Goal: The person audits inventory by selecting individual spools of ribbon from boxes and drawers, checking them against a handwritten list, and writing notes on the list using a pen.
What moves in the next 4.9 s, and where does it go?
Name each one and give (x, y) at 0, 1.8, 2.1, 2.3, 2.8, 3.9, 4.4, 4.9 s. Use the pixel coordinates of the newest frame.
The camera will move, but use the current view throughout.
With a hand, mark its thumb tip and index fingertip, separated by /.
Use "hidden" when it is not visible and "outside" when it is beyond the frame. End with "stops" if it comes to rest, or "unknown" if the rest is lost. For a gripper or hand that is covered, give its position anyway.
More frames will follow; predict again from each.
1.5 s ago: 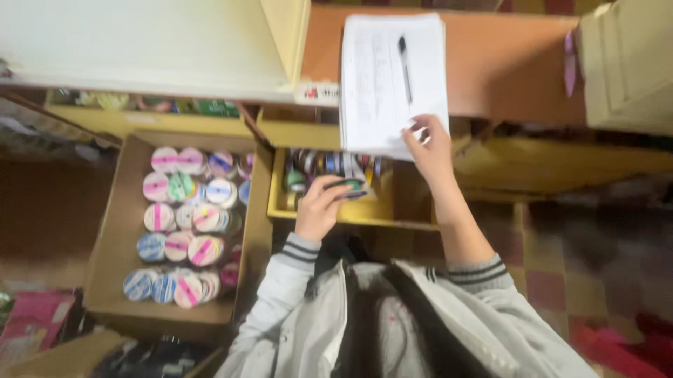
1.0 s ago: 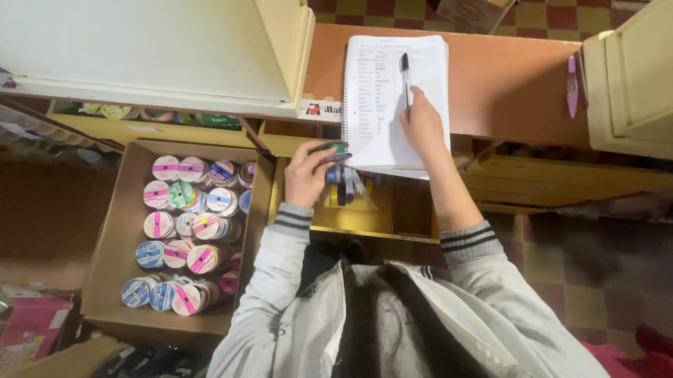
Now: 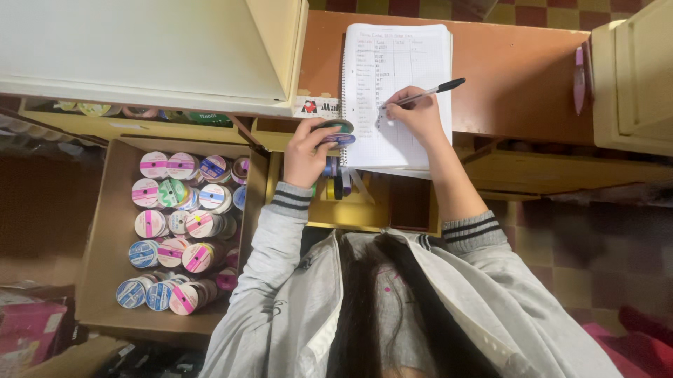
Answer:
pen with black cap: (424, 94) (417, 109) stops
green and purple ribbon spools with blue label: (335, 132) hidden (100, 204) (196, 237) (189, 256) (217, 197) (202, 203) (202, 203)
right hand: (387, 109)/(388, 105) (295, 350)/(302, 351) (240, 303)/(242, 302) (213, 246)/(205, 220) (196, 252)/(195, 244) (228, 197)/(238, 193) (249, 207)/(248, 205) (350, 220)/(353, 220)

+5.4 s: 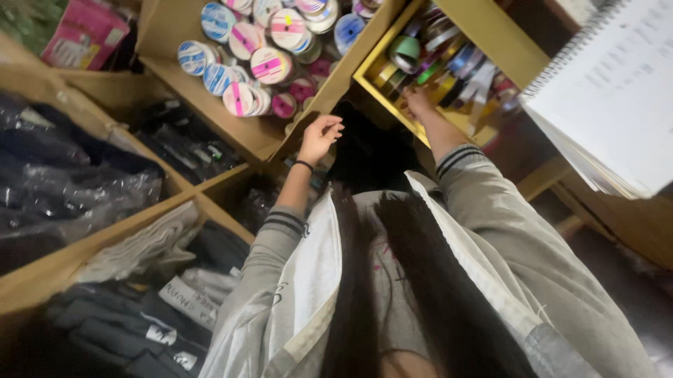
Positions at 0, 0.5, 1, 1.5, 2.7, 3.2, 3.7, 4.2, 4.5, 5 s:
dark brown ribbon spool with pink label: (406, 89) (401, 90) (401, 89) (455, 108) (614, 11) outside outside outside outside outside
left hand: (338, 125)/(342, 119) (341, 148)/(344, 141) (358, 126)/(357, 115) (460, 120)/(469, 100) outside outside outside outside outside outside
right hand: (403, 87)/(404, 91) (404, 86)/(407, 90) (416, 94)/(411, 101) (479, 120)/(468, 136) outside outside outside outside outside outside

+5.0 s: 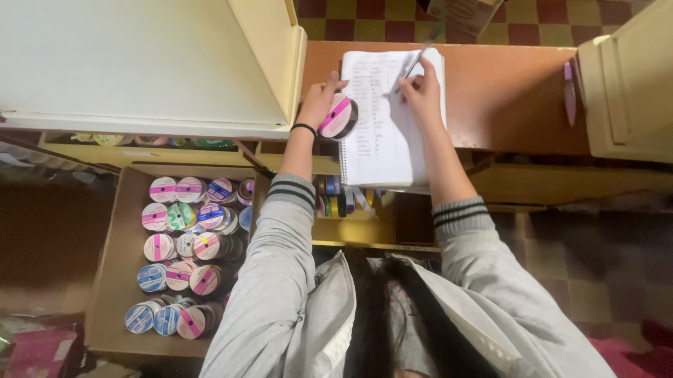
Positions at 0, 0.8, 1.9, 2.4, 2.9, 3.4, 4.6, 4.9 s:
pen with black cap: (417, 60) (406, 122) stops
dark brown ribbon spool with pink label: (336, 117) (280, 224) (243, 220) (244, 223) (241, 215) (245, 216) (238, 222) (238, 222)
olive green ribbon spool with pink label: hidden hidden hidden hidden hidden (305, 226) (319, 213) (336, 204)
left hand: (336, 72)/(350, 83) (244, 207)/(263, 210) (207, 292)/(212, 291) (209, 280)/(213, 278) (230, 217)/(240, 224) (237, 223)/(238, 220) (321, 226)/(308, 214) (338, 213)/(329, 202)
right hand: (400, 80)/(417, 56) (288, 239)/(288, 215) (245, 229)/(252, 225) (250, 229)/(253, 231) (240, 227)/(240, 228) (322, 224)/(321, 228) (316, 224)/(325, 236) (383, 177)/(376, 185)

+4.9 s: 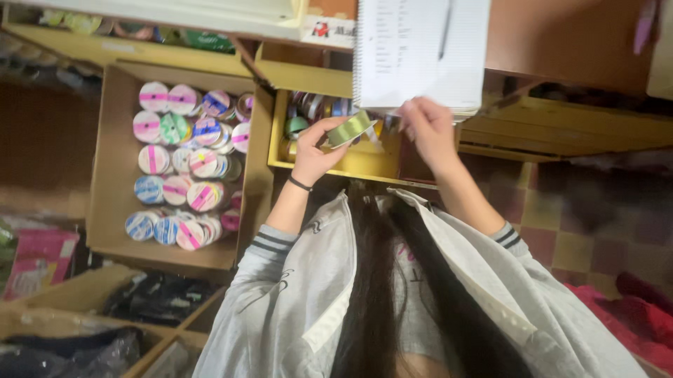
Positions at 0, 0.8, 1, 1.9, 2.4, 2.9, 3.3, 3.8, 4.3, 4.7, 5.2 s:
pen with black cap: (446, 29) (451, 5) (428, 13) (465, 40) (464, 37) (451, 31) (464, 28) (432, 23) (414, 48) stops
olive green ribbon spool with pink label: (349, 130) (340, 146) (338, 139) (332, 118) (332, 113) (334, 123) (335, 124) (318, 144) (241, 192) (214, 207) (176, 165)
left hand: (352, 140)/(344, 126) (337, 121)/(359, 95) (348, 109)/(371, 82) (359, 85)/(373, 53) (361, 80)/(373, 54) (368, 88)/(373, 61) (367, 92)/(372, 61) (314, 113)/(317, 78) (225, 182)/(205, 173) (181, 204)/(189, 198) (178, 214)/(188, 209)
right hand: (408, 102)/(399, 110) (438, 39)/(451, 2) (434, 38)/(450, 3) (434, 43)/(443, 41) (426, 41)/(427, 38) (409, 48)/(412, 42) (424, 38)/(446, 15) (421, 56)/(435, 40) (238, 179)/(237, 175) (220, 206)/(213, 195) (176, 167)/(190, 163)

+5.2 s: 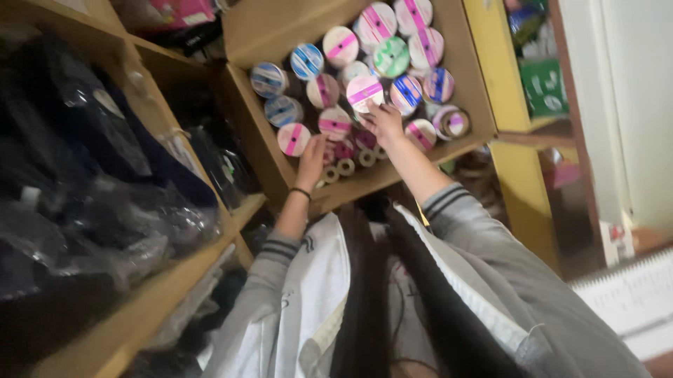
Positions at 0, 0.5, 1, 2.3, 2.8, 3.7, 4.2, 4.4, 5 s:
pen with black cap: (646, 336) (646, 336) (646, 336) (646, 336) (646, 336) (646, 336) (646, 336) (646, 336) (669, 326)
olive green ribbon spool with pink label: (365, 93) (351, 45) (342, 49) stops
yellow ribbon spool with pink label: hidden hidden hidden hidden (449, 208) (506, 303) (527, 331) (522, 316) (526, 327)
left hand: (324, 137)/(329, 135) (303, 144)/(311, 141) (335, 133)/(344, 134) (422, 190)/(425, 172) (445, 216)/(449, 201) (493, 303)/(513, 294) (506, 316)/(529, 317) (514, 322)/(525, 316) (514, 341)/(530, 324)
right hand: (366, 99)/(371, 102) (351, 55)/(360, 63) (381, 115)/(379, 120) (454, 301)/(452, 298) (465, 268)/(465, 265) (500, 317)/(535, 312) (522, 347)/(555, 350) (534, 355)/(574, 355) (629, 324)/(663, 340)

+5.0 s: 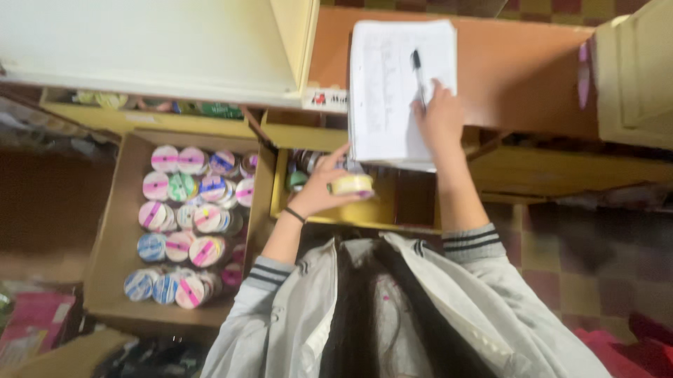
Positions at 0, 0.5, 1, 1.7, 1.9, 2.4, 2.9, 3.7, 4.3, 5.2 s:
pen with black cap: (420, 79) (427, 73) (432, 63) (433, 63) (434, 63) (432, 64) (442, 74) (429, 80) (435, 78) (378, 95)
yellow ribbon spool with pink label: (351, 186) (359, 170) (349, 159) (344, 176) (345, 175) (343, 162) (346, 133) (344, 132) (345, 138) (214, 213)
left hand: (360, 200)/(353, 181) (360, 188)/(365, 148) (352, 166)/(351, 162) (346, 184)/(346, 179) (345, 185)/(346, 182) (345, 169)/(364, 132) (351, 137)/(362, 96) (351, 140)/(361, 108) (350, 141)/(358, 107) (224, 223)/(209, 209)
right hand: (418, 104)/(435, 85) (422, 100)/(422, 84) (427, 94)/(431, 75) (428, 94)/(437, 72) (429, 93)/(435, 73) (428, 92)/(428, 78) (417, 87)/(441, 65) (396, 97)/(399, 93) (400, 92)/(411, 76) (229, 213)/(215, 198)

